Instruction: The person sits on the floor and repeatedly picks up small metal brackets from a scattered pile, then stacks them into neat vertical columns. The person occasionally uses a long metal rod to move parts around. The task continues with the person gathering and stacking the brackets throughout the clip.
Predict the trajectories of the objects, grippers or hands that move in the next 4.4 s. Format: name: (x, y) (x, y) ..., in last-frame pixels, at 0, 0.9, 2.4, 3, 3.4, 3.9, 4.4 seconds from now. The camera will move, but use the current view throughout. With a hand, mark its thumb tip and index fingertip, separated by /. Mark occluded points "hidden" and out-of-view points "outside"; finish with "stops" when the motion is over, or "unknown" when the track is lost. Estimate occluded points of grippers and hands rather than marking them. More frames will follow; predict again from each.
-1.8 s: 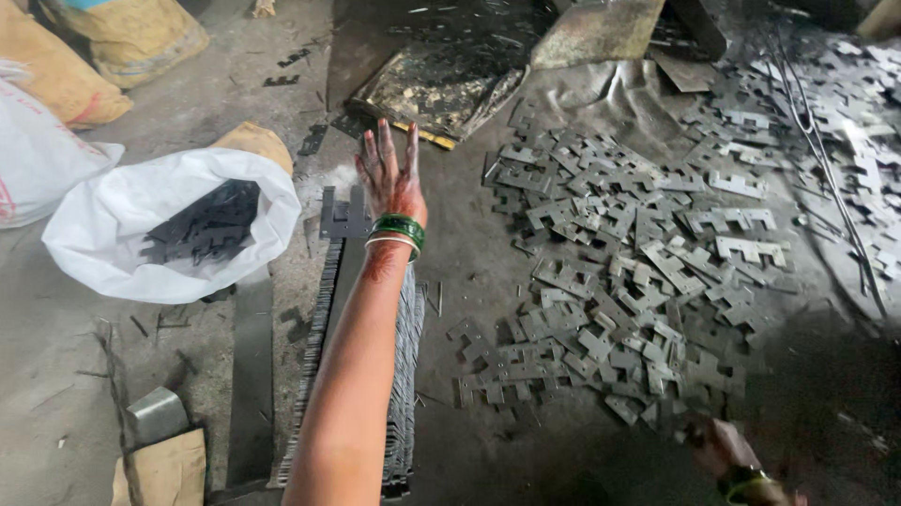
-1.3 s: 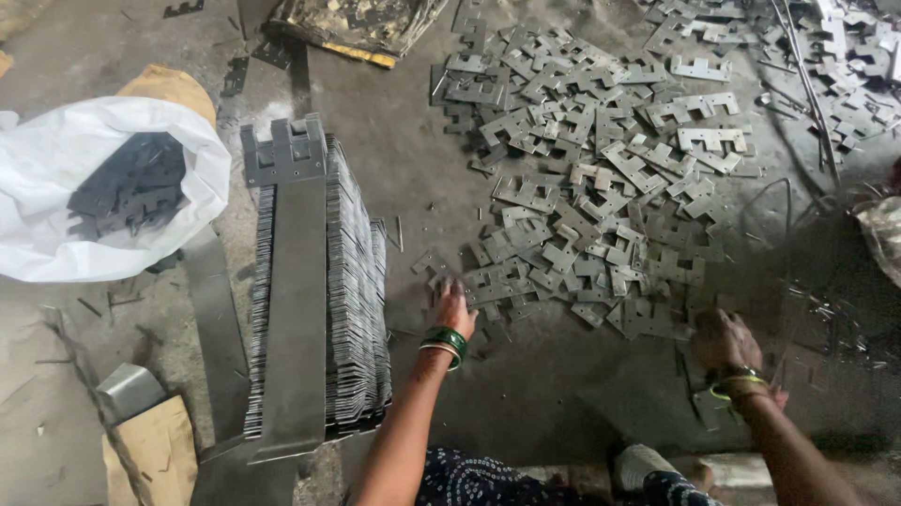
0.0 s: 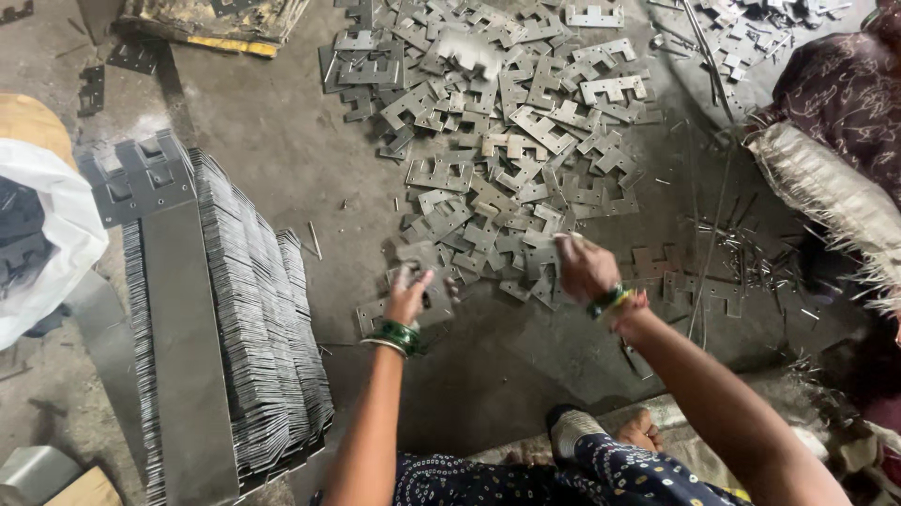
bunch of E-shaped metal brackets: (422, 281) (501, 310) (491, 351) (491, 342) (493, 343) (496, 348) (498, 354)
left hand: (424, 270)/(419, 264) (484, 301)/(492, 296) (469, 339)/(491, 336) (468, 341)/(491, 338) (478, 344)/(493, 337) (487, 349)/(502, 340) (490, 352)/(505, 340)
right hand: (571, 256)/(559, 244) (578, 299)/(572, 271) (564, 305)/(570, 286) (649, 260)/(643, 231) (608, 292)/(607, 278) (613, 313)/(605, 277) (593, 315)/(589, 287)

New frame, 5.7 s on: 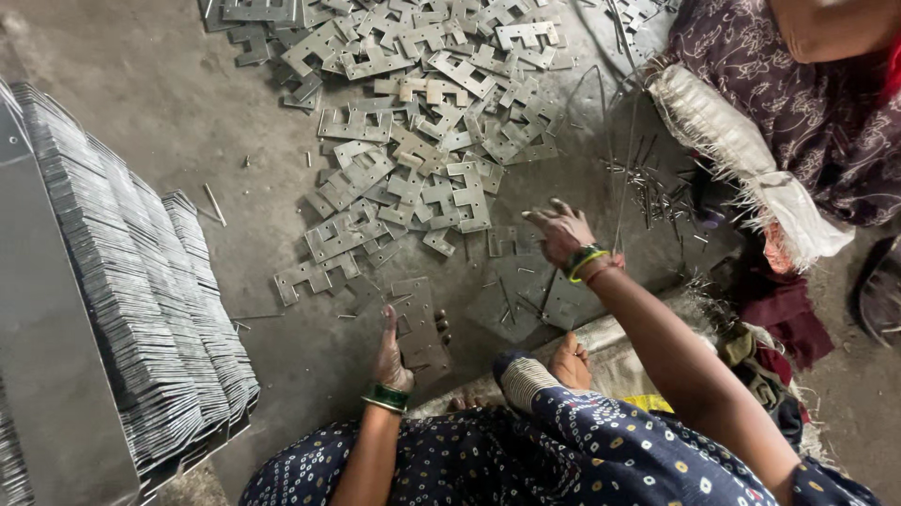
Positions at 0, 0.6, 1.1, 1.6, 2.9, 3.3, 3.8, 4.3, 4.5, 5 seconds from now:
bunch of E-shaped metal brackets: (418, 326) (428, 321) (419, 323) (421, 329) (425, 331) (422, 332) (426, 334) (409, 340) (403, 338) (398, 340)
long bent metal rod: (619, 194) (619, 194) (619, 194) (619, 194) (626, 174) (647, 162) (658, 171) stops
left hand: (385, 313)/(409, 308) (386, 306)/(424, 300) (390, 306)/(428, 301) (394, 305)/(430, 305) (398, 306)/(430, 306) (397, 306)/(432, 307) (400, 310)/(427, 308) (382, 321)/(413, 315) (369, 324)/(396, 309) (360, 329)/(363, 318)
right hand: (546, 243)/(533, 214) (538, 269)/(525, 254) (556, 250)/(543, 245) (533, 310)/(566, 274) (639, 269)/(657, 258) (691, 258)/(705, 238) (550, 255)/(552, 236) (490, 259)/(508, 234) (470, 278)/(474, 257) (535, 227)/(542, 211)

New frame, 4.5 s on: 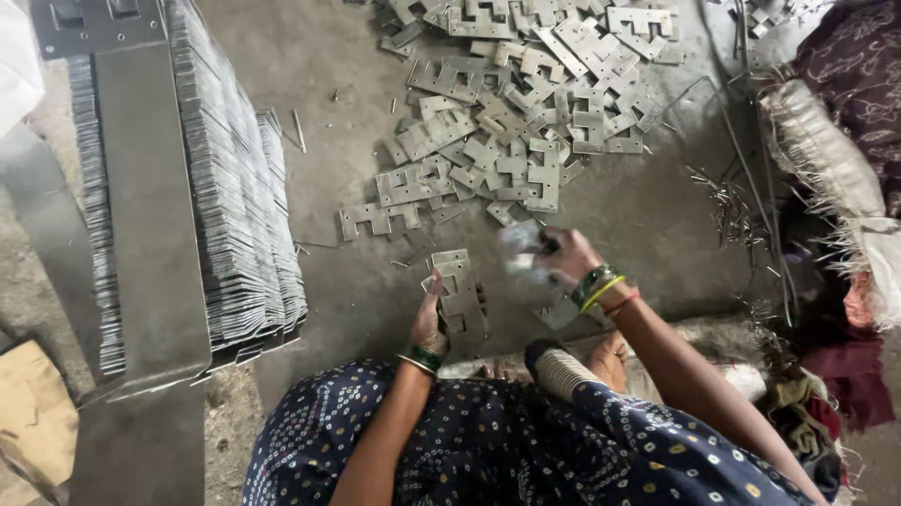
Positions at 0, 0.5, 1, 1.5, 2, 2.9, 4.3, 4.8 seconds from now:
bunch of E-shaped metal brackets: (459, 298) (449, 300) (439, 303) (429, 305) (432, 301) (424, 296) (432, 299) (439, 301)
left hand: (432, 276)/(457, 270) (419, 279)/(419, 272) (421, 285)/(436, 279) (392, 301)/(406, 289) (408, 315)/(402, 279) (376, 278)/(381, 271) (399, 275)/(426, 274) (408, 276)/(431, 275)
right hand: (536, 258)/(544, 240) (610, 227)/(621, 213) (540, 211)/(554, 194) (494, 156)/(498, 124) (501, 203)/(517, 171) (495, 243)/(467, 225) (561, 226)/(558, 200) (548, 242)/(529, 221)

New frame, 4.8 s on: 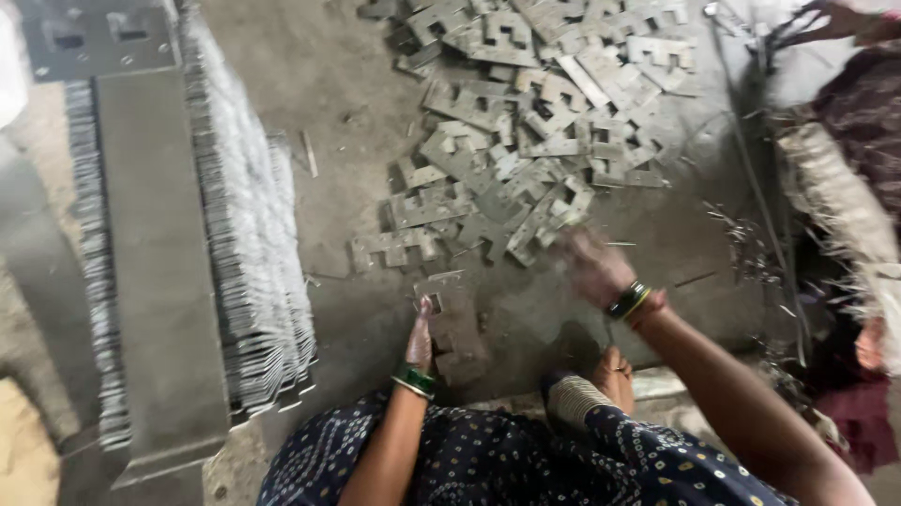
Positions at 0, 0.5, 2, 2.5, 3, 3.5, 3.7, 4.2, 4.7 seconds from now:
bunch of E-shaped metal brackets: (453, 327) (443, 325) (453, 322) (426, 331) (436, 331) (432, 326) (431, 320) (446, 326) (442, 327)
left hand: (422, 302)/(443, 298) (404, 302)/(437, 298) (429, 314)/(450, 305) (403, 321)/(428, 314) (388, 310)/(422, 301) (389, 311)/(422, 302) (393, 308)/(425, 298) (409, 309)/(439, 303) (405, 315)/(442, 308)
right hand: (574, 272)/(555, 250) (551, 245)/(532, 228) (543, 272)/(541, 243) (433, 230)/(411, 207) (473, 270)/(456, 251) (466, 209)/(456, 186) (479, 226)/(471, 210) (512, 292)/(528, 260) (504, 247)/(514, 208)

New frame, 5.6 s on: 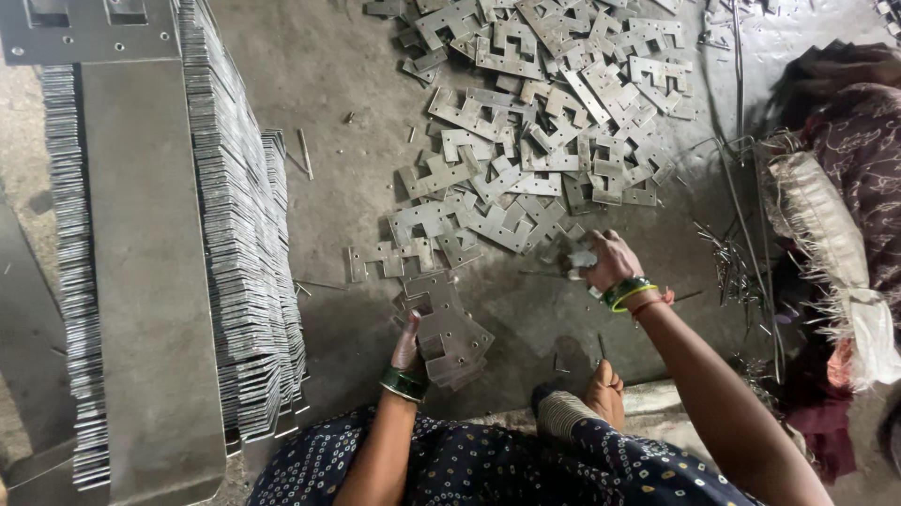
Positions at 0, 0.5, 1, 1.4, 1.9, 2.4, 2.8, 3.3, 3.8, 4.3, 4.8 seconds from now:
bunch of E-shaped metal brackets: (448, 330) (453, 320) (452, 318) (453, 317) (454, 319) (452, 320) (454, 321) (460, 323) (407, 339) (178, 328) (145, 317)
left hand: (410, 313)/(442, 309) (419, 314)/(449, 308) (419, 310)/(441, 301) (419, 312)/(442, 302) (420, 312)/(445, 305) (415, 313)/(443, 305) (419, 314)/(445, 305) (434, 318)/(451, 306) (392, 326)/(415, 306) (147, 365)/(178, 294) (204, 339)/(146, 230)
right hand: (581, 269)/(583, 236) (556, 281)/(543, 260) (568, 351)/(559, 340) (631, 267)/(632, 249) (631, 259)/(635, 240) (565, 260)/(566, 229) (566, 266)/(578, 238) (560, 280)/(558, 256) (478, 353)/(452, 313) (287, 292)/(263, 227) (186, 387)/(227, 209)

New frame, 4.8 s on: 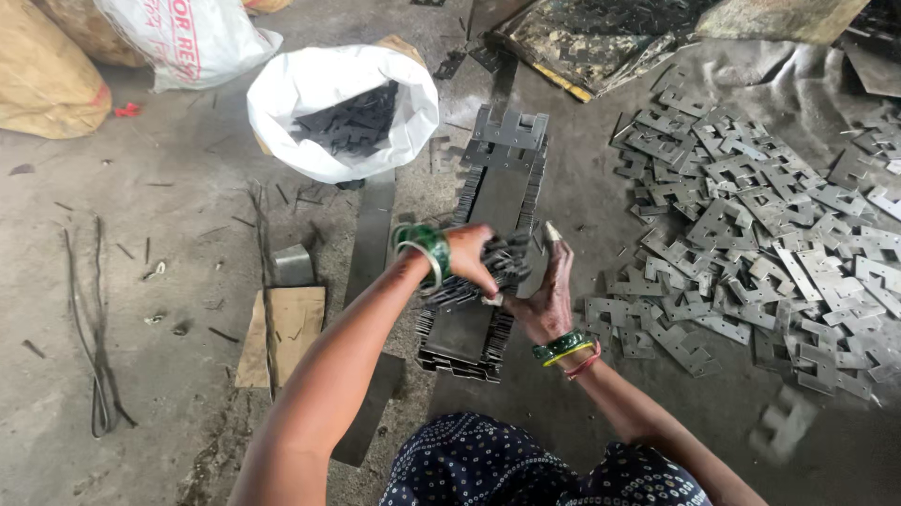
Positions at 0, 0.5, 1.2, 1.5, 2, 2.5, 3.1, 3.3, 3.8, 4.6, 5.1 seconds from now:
bunch of E-shaped metal brackets: (481, 270) (467, 279) (467, 266) (468, 264) (463, 271) (468, 195) (484, 163) (491, 165) (485, 169) (483, 176) (484, 163)
left hand: (491, 296)/(483, 245) (454, 253)/(441, 257) (412, 214)/(430, 229) (432, 226)/(442, 222) (467, 315)/(442, 314) (471, 355)/(451, 353) (453, 136)/(429, 139) (462, 140)/(435, 135) (473, 130)/(468, 124) (456, 127)/(478, 133) (473, 209)/(462, 214)
right hand: (490, 299)/(548, 225) (483, 303)/(504, 233) (476, 300)/(501, 228) (477, 300)/(484, 226) (476, 304)/(484, 235) (470, 225)/(492, 162) (494, 196)/(508, 139) (498, 198)/(509, 145) (487, 200)/(506, 147) (488, 204)/(514, 134) (496, 200)/(501, 136)

